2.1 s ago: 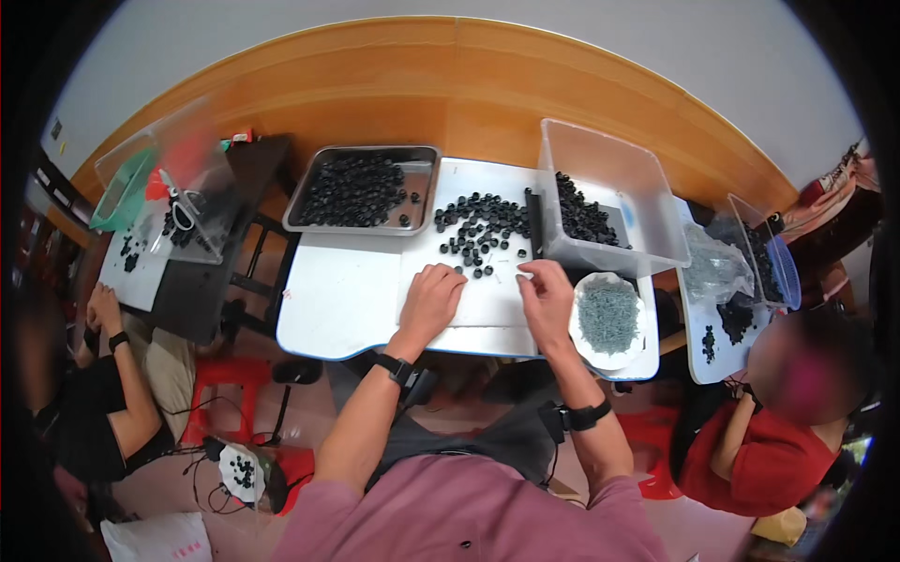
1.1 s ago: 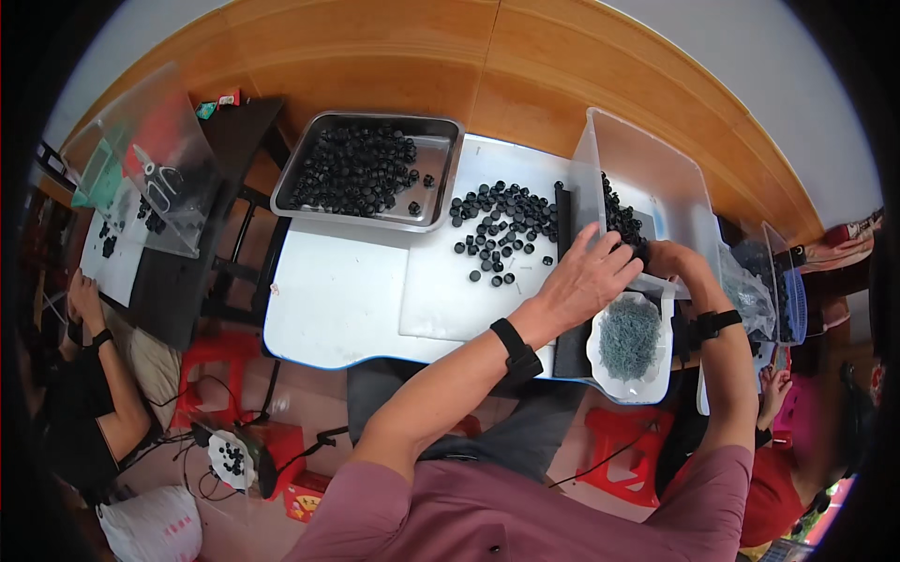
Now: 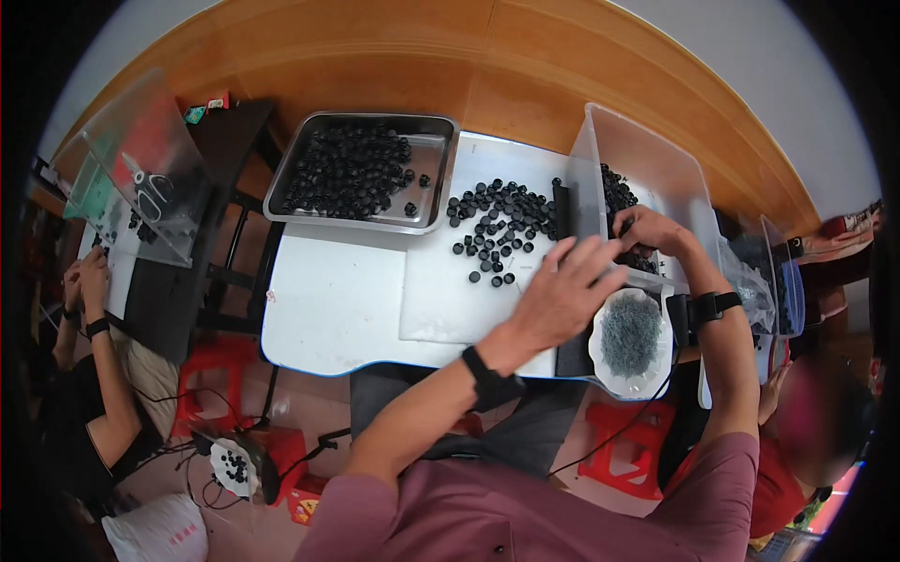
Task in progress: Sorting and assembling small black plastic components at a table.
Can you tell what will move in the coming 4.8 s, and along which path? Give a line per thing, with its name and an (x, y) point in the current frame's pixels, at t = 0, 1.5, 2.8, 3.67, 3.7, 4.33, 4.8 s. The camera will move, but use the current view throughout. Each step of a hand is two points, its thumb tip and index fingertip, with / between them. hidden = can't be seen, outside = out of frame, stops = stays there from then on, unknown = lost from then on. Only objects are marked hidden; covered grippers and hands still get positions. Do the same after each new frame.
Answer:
handful of black plastic parts: (629, 233) (662, 212) (502, 212) hidden hidden hidden hidden
thin gray-green pin: hidden hidden hidden (518, 283) (518, 283) (514, 277) (493, 278)
left hand: (600, 289)/(620, 269) (478, 263)/(475, 251) (480, 273)/(479, 264) (480, 277)/(480, 261) (480, 276)/(480, 261) (480, 273)/(484, 259) (474, 280)/(475, 264)
right hand: (621, 250)/(620, 240) (647, 232)/(652, 222) (497, 220)/(497, 202) (519, 290)/(519, 284) (522, 289)/(522, 282) (519, 282)/(523, 279) (497, 284)/(498, 278)

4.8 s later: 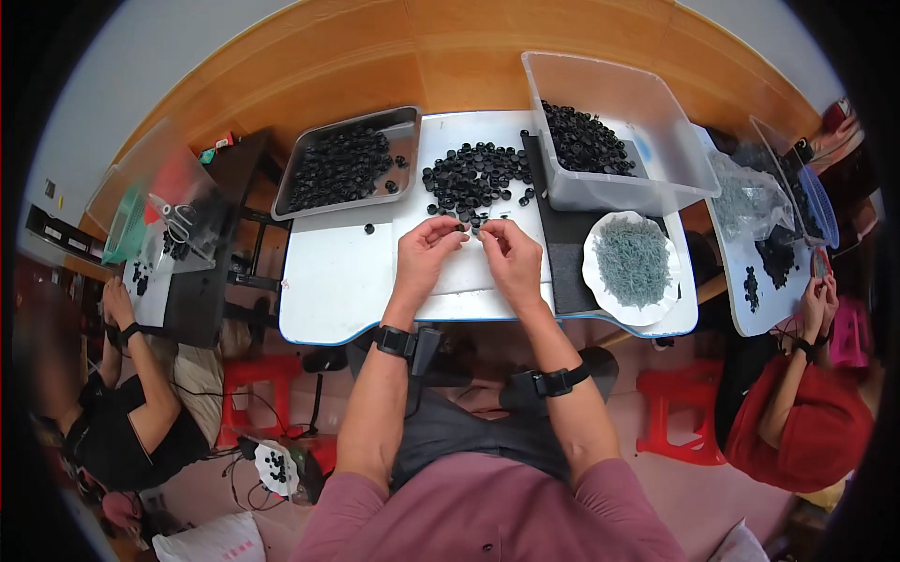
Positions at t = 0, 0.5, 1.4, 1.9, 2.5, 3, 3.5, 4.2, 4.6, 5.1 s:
small black plastic spool: (461, 228) (469, 233) (474, 234) (479, 238) (481, 237) (480, 237) (481, 238) (485, 238) (488, 237) (508, 219)
thin gray-green pin: (478, 230) (475, 236) (485, 233) (483, 241) (482, 243) (481, 242) (482, 243) (486, 243) (488, 243) (507, 223)
left hand: (460, 234)/(459, 221) (465, 241)/(466, 227) (470, 243)/(472, 229) (475, 246)/(477, 233) (476, 245)/(474, 233) (472, 241)/(475, 234) (473, 243)/(476, 234) (477, 245)/(480, 239) (481, 246)/(482, 239) (465, 237)/(457, 222)
right hand: (483, 235)/(484, 230) (481, 239)/(483, 231) (490, 235)/(489, 227) (486, 239)/(485, 237) (486, 242)/(485, 235) (484, 244)/(485, 234) (485, 245)/(487, 236) (491, 244)/(488, 232) (491, 244)/(489, 234) (507, 225)/(511, 218)

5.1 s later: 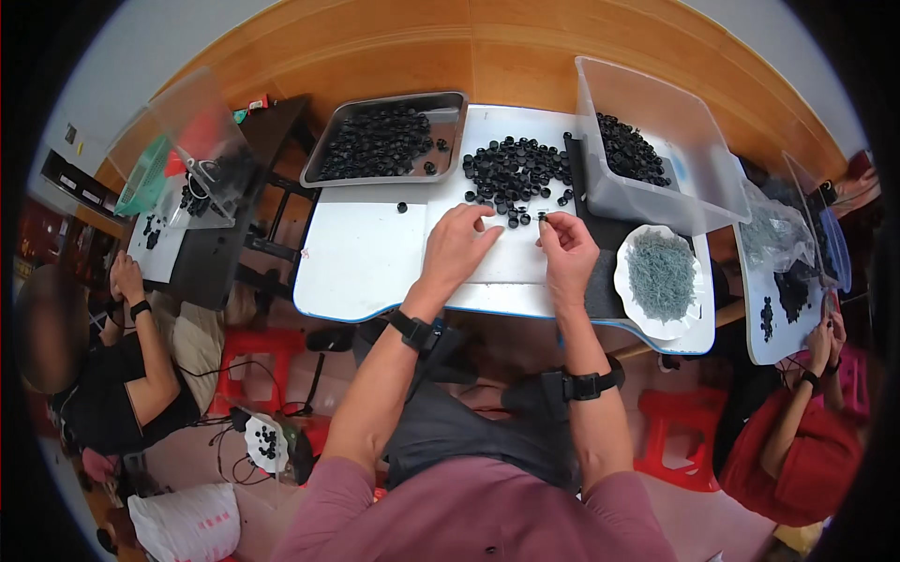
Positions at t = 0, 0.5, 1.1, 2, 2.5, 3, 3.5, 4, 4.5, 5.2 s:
small black plastic spool: (543, 218) (525, 226) (515, 233) hidden hidden hidden hidden hidden hidden hidden
thin gray-green pin: (541, 222) (523, 229) hidden hidden hidden hidden hidden hidden hidden hidden
left hand: (497, 230)/(490, 214) (507, 235)/(498, 223) (509, 241)/(504, 221) (510, 246)/(507, 225) (508, 246)/(503, 230) stops
right hand: (541, 224)/(545, 217) (525, 232)/(529, 224) (516, 238)/(519, 230) (518, 240)/(521, 229) (516, 242)/(520, 232) (516, 242)/(519, 233) (517, 242)/(514, 232) (517, 241)/(514, 234) (516, 240)/(513, 232) (515, 248)/(508, 236)

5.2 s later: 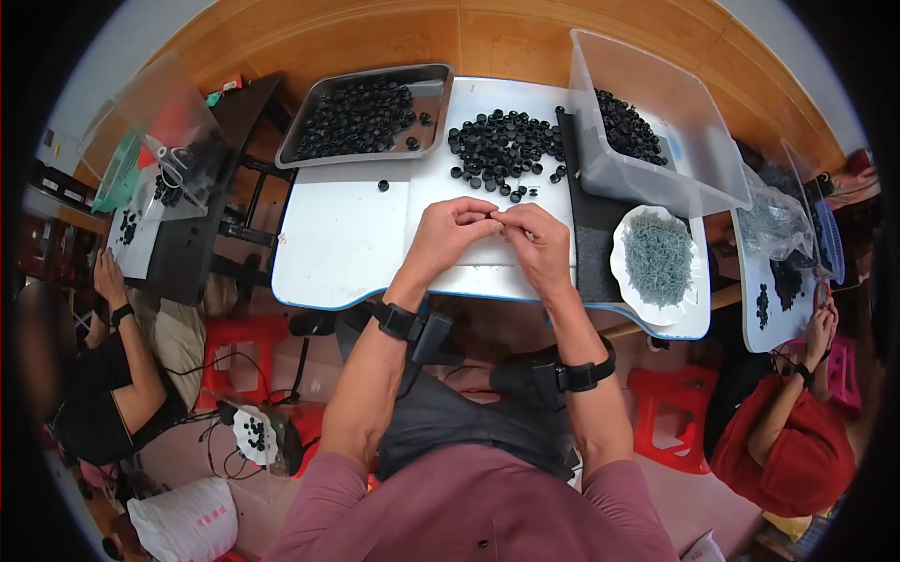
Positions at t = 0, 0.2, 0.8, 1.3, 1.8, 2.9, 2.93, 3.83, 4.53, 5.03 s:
small black plastic spool: hidden hidden hidden (533, 193) (533, 193) (533, 193) (534, 194) (516, 207) (504, 212) (506, 213)
left hand: (495, 226)/(494, 210) (494, 227)/(494, 213) (492, 225)/(492, 212) (489, 215)/(486, 203) (467, 154)/(469, 141) (501, 204)/(500, 197) (500, 206)/(499, 198) (494, 208)/(494, 201) (493, 213)/(493, 210) (494, 213)/(496, 212)
right hand: (505, 227)/(498, 215) (505, 228)/(497, 219) (534, 209)/(530, 200) (550, 204)/(554, 192) (546, 204)/(549, 192) (537, 203)/(539, 186) (535, 203)/(537, 188) (515, 216)/(518, 198) (508, 221)/(508, 205) (509, 221)/(509, 207)

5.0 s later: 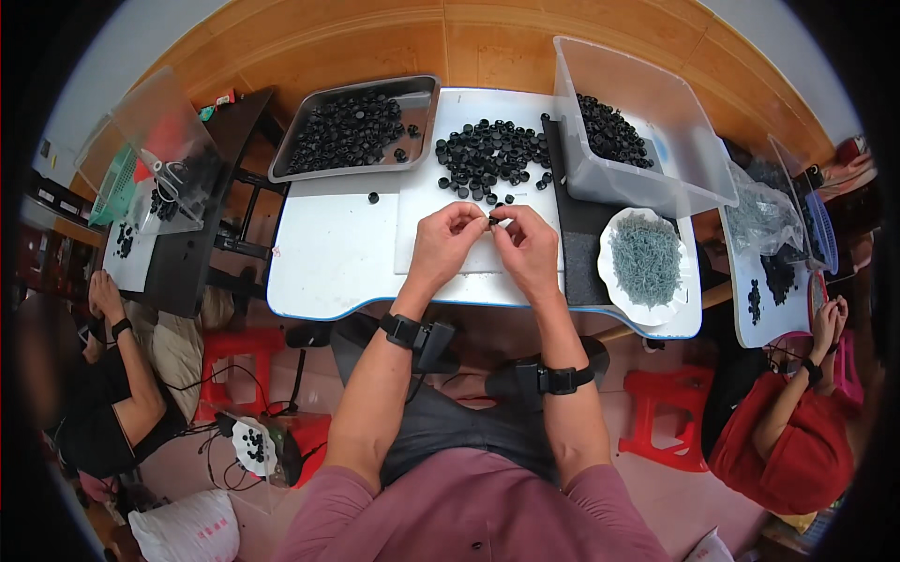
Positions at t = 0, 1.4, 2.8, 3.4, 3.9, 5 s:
small black plastic spool: (494, 221) (496, 218) (496, 216) (497, 216) (497, 213) (519, 204)
thin gray-green pin: (488, 225) (495, 224) (496, 221) (497, 222) (496, 219) (516, 208)
left hand: (483, 221)/(485, 219) (488, 222)/(489, 219) (488, 222)/(489, 214) (489, 223)/(491, 215) (487, 223)/(489, 217) (479, 221)/(479, 202)
right hand: (498, 228)/(497, 214) (506, 220)/(499, 207) (503, 220)/(500, 210) (503, 221)/(501, 209) (502, 221)/(499, 211) (518, 210)/(521, 202)

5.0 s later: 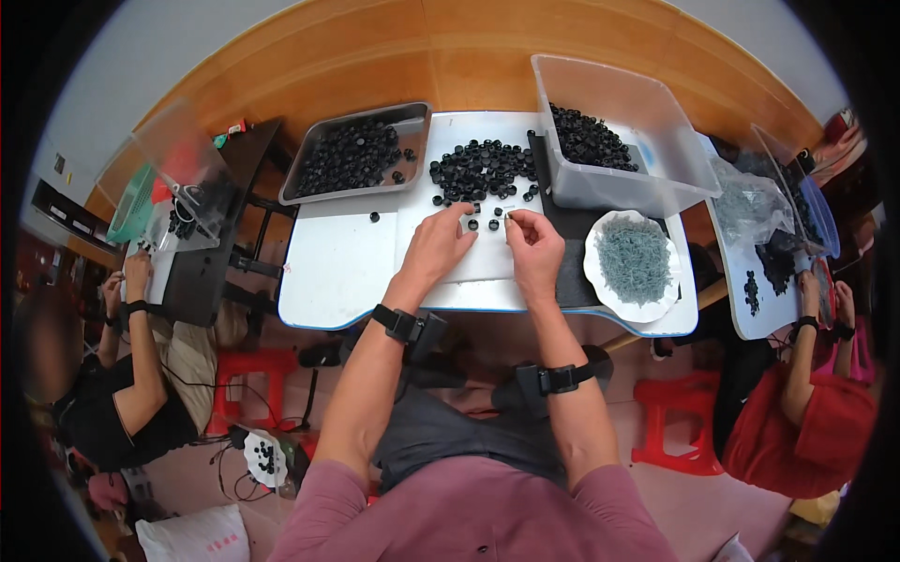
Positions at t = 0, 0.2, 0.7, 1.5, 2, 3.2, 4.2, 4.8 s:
small black plastic spool: (508, 216) (507, 218) (485, 231) hidden hidden hidden hidden hidden
thin gray-green pin: (506, 221) (506, 222) (486, 236) hidden hidden hidden hidden hidden
left hand: (473, 235)/(472, 218) (470, 235)/(469, 218) (480, 238)/(470, 226) (480, 242)/(472, 228) (481, 245)/(475, 229) stops
right hand: (507, 223)/(511, 215) (505, 223)/(508, 215) (488, 236)/(491, 228) (487, 240)/(489, 230) (486, 241)/(487, 232) (488, 239)/(487, 234) (486, 244)/(481, 237) (498, 236)/(496, 222)

